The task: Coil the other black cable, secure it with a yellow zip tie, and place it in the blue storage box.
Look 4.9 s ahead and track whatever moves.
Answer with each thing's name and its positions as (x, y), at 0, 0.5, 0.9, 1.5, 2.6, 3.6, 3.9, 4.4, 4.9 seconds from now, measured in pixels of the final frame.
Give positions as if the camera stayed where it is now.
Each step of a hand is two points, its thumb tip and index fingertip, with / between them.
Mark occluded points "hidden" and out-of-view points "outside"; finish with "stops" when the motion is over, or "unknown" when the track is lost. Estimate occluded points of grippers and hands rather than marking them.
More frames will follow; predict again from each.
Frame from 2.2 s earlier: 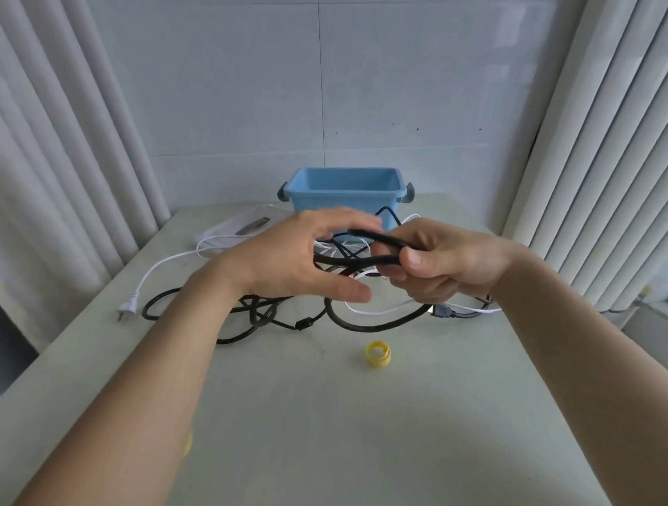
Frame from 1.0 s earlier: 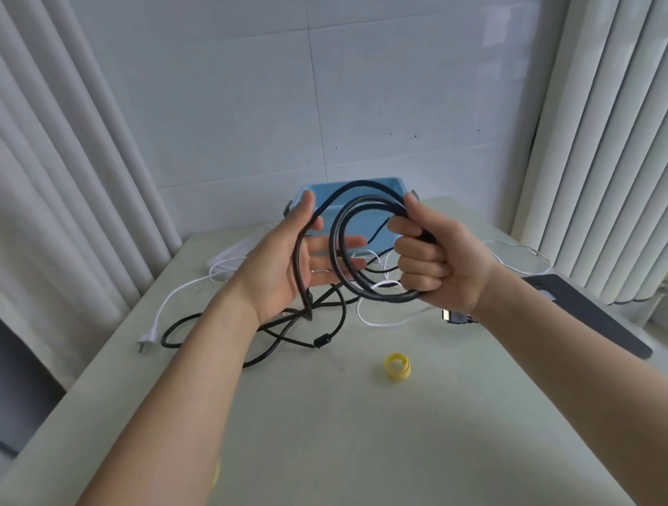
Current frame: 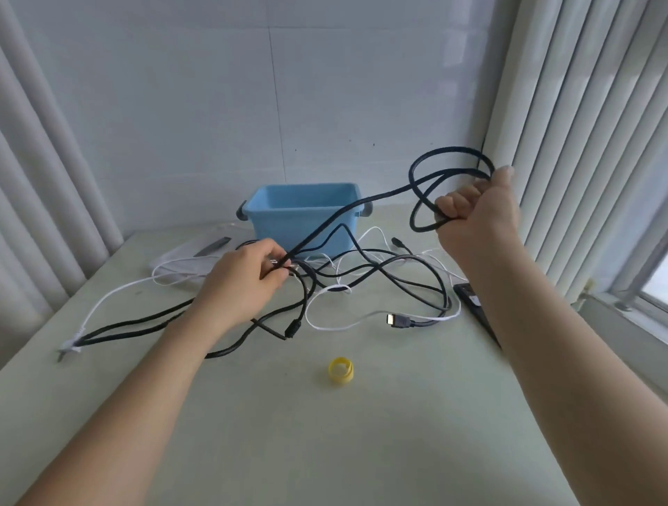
thick black HDMI cable: (438, 193) (415, 235) (379, 222) (347, 244) (407, 212) (334, 234) (326, 237) (386, 193) (405, 199)
black USB cable with ferrite bead: (293, 329) (330, 315) (332, 316) (303, 333) (244, 402) stops
left hand: (287, 270)/(286, 267) (326, 289)/(340, 280) (308, 253)/(322, 257) (285, 295)/(289, 255) (305, 309)/(308, 308) (253, 207)/(233, 198) (250, 208)/(249, 204) (234, 253)/(233, 244) (288, 271)/(290, 272)
right hand: (502, 166)/(488, 199) (448, 169)/(436, 191) (349, 220)/(367, 241) (355, 216)/(377, 245) (440, 157)/(434, 189) (308, 281)/(344, 280) (308, 265)/(345, 281) (435, 151)/(447, 207) (458, 154)/(449, 201)

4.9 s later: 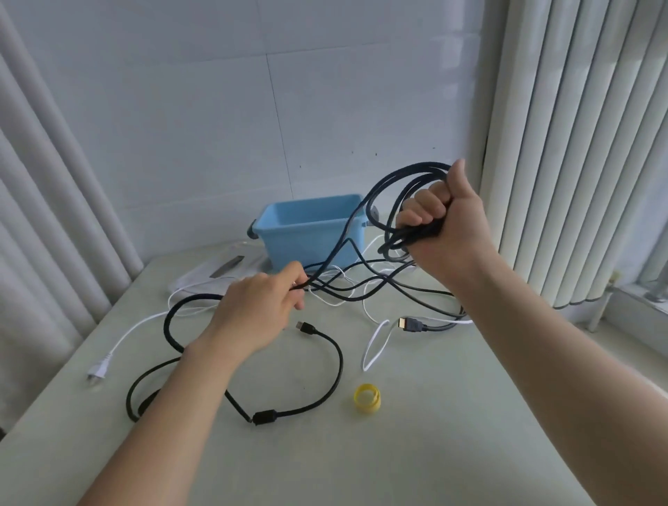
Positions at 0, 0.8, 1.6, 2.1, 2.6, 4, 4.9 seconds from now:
thick black HDMI cable: (407, 209) (349, 247) (365, 228) (405, 220) (367, 229) (346, 266) (419, 176)
left hand: (299, 286)/(301, 287) (294, 270)/(282, 221) (199, 240)/(209, 239) (323, 301)/(296, 326) (342, 279)/(345, 304) (305, 258)/(291, 222) (273, 248)/(278, 256)
right hand: (456, 160)/(451, 207) (323, 277)/(341, 272) (394, 184)/(420, 208) (440, 160)/(444, 188) (320, 257)/(348, 282) (351, 219)/(375, 241) (474, 134)/(467, 169)

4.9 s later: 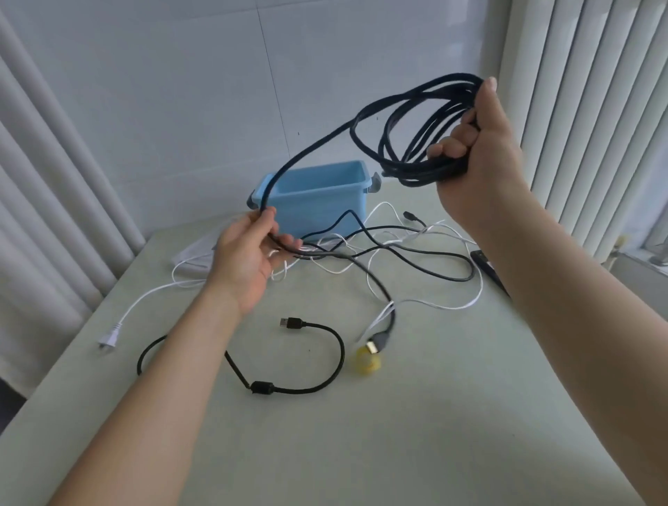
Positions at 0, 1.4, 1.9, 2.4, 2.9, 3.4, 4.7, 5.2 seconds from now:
thick black HDMI cable: (423, 130) (344, 236) (388, 193) (360, 177) (335, 225) (340, 260) (351, 316) (348, 319)
rolled yellow tie: (366, 360) (394, 464) stops
left hand: (273, 214)/(278, 222) (337, 269)/(328, 264) (298, 251)/(298, 251) (282, 227)/(289, 224) (334, 279)/(347, 278) (348, 233)/(322, 215) (355, 346)/(332, 326) (365, 306)/(334, 266)
right hand: (482, 80)/(473, 120) (327, 272)/(350, 257) (406, 144)/(422, 162) (408, 111)/(396, 151) (320, 247)/(338, 252) (335, 254)/(347, 248) (352, 304)/(353, 296) (355, 294)/(351, 294)

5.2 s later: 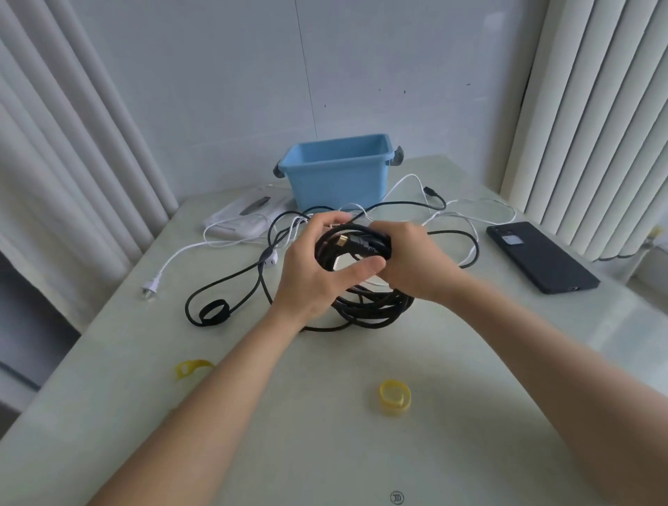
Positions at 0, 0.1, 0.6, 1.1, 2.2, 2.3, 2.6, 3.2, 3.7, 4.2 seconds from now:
thick black HDMI cable: (363, 273) (364, 278) (362, 283) (358, 286) (364, 302) (365, 302) (369, 309) (368, 297) (378, 291) (377, 290)
yellow strap tie: (193, 366) (193, 366) (193, 366) (193, 366) (234, 333) (267, 295) (327, 231) (346, 223) (351, 238) (362, 248)
left hand: (379, 261)/(353, 226) (376, 236)/(362, 232) (324, 233)/(349, 236) (320, 242)/(325, 242) (233, 322)/(242, 317) (248, 289)/(255, 284) (324, 230)/(322, 224) (357, 240)/(360, 241) (373, 234)/(371, 239) (360, 252)/(368, 240)
right hand: (370, 253)/(367, 252) (363, 256)/(363, 259) (344, 271)/(351, 246) (344, 267)/(335, 251) (348, 280)/(337, 272) (352, 282)/(339, 273) (352, 302)/(334, 284) (352, 276)/(356, 276) (358, 257)/(364, 267) (358, 262)/(370, 277)

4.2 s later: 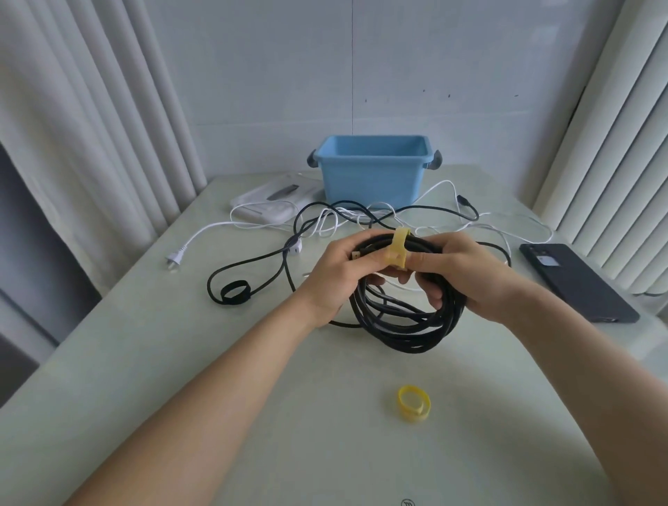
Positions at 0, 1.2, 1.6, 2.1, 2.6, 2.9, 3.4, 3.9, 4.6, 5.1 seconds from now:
thick black HDMI cable: (407, 292) (361, 309) (364, 309) (363, 310) (365, 309) (368, 307) (369, 304) (370, 302) (374, 304) (374, 309)
yellow strap tie: (398, 247) (370, 247) (360, 236) (360, 233) (360, 234) (364, 271) (360, 260) (366, 269) (371, 262) (367, 261)
left hand: (395, 251)/(403, 240) (354, 286)/(355, 258) (355, 277)/(351, 260) (359, 270)/(355, 264) (360, 275)/(359, 263) (360, 275)/(346, 246) (358, 275)/(353, 266) (365, 286)/(358, 279) (374, 275)/(373, 280) (362, 264)/(343, 235)
right hand: (392, 261)/(402, 278) (359, 244)/(352, 262) (364, 221)/(355, 273) (369, 215)/(356, 274) (360, 228)/(354, 278) (357, 243)/(365, 275) (355, 242)/(363, 264) (364, 239)/(366, 261) (369, 244)/(374, 263) (365, 246)/(363, 265)

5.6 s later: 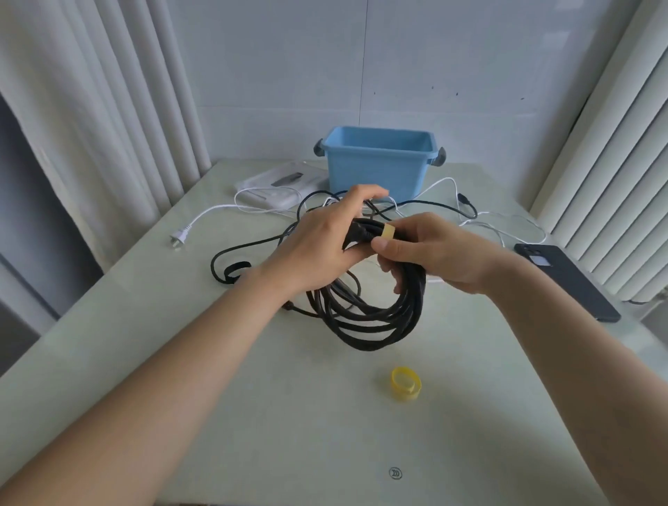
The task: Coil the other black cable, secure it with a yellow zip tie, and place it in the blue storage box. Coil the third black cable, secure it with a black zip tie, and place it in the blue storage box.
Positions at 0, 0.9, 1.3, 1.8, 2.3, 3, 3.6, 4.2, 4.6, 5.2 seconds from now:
thick black HDMI cable: (367, 287) (411, 101) (376, 103) (361, 155) (369, 140) stops
yellow strap tie: (387, 233) hidden hidden hidden hidden (387, 148) hidden hidden hidden hidden
black USB cable with ferrite bead: (288, 305) (288, 305) (288, 305) (288, 305) (288, 305) (288, 305) (288, 305) (288, 305) (283, 313) (308, 201)
thin white cable: hidden (358, 258) (358, 258) (358, 258) (358, 258) (358, 258) (358, 258) (304, 257) (334, 261) (334, 261)
left hand: (379, 243)/(383, 190) (350, 150)/(351, 136) (343, 171)/(350, 162) (347, 174)/(335, 164) (372, 160)/(364, 160) (365, 157)/(361, 148) (364, 228)/(370, 223) (284, 217)/(290, 221) (305, 305)/(308, 289) (285, 192)/(291, 190)
right hand: (367, 245)/(381, 265) (434, 81)/(429, 96) (398, 83)/(391, 98) (389, 144)/(387, 146) (379, 138)/(386, 148) (383, 163)/(394, 157) (393, 218)/(391, 211) (421, 275)/(421, 266) (447, 259)/(440, 259) (370, 230)/(367, 257)

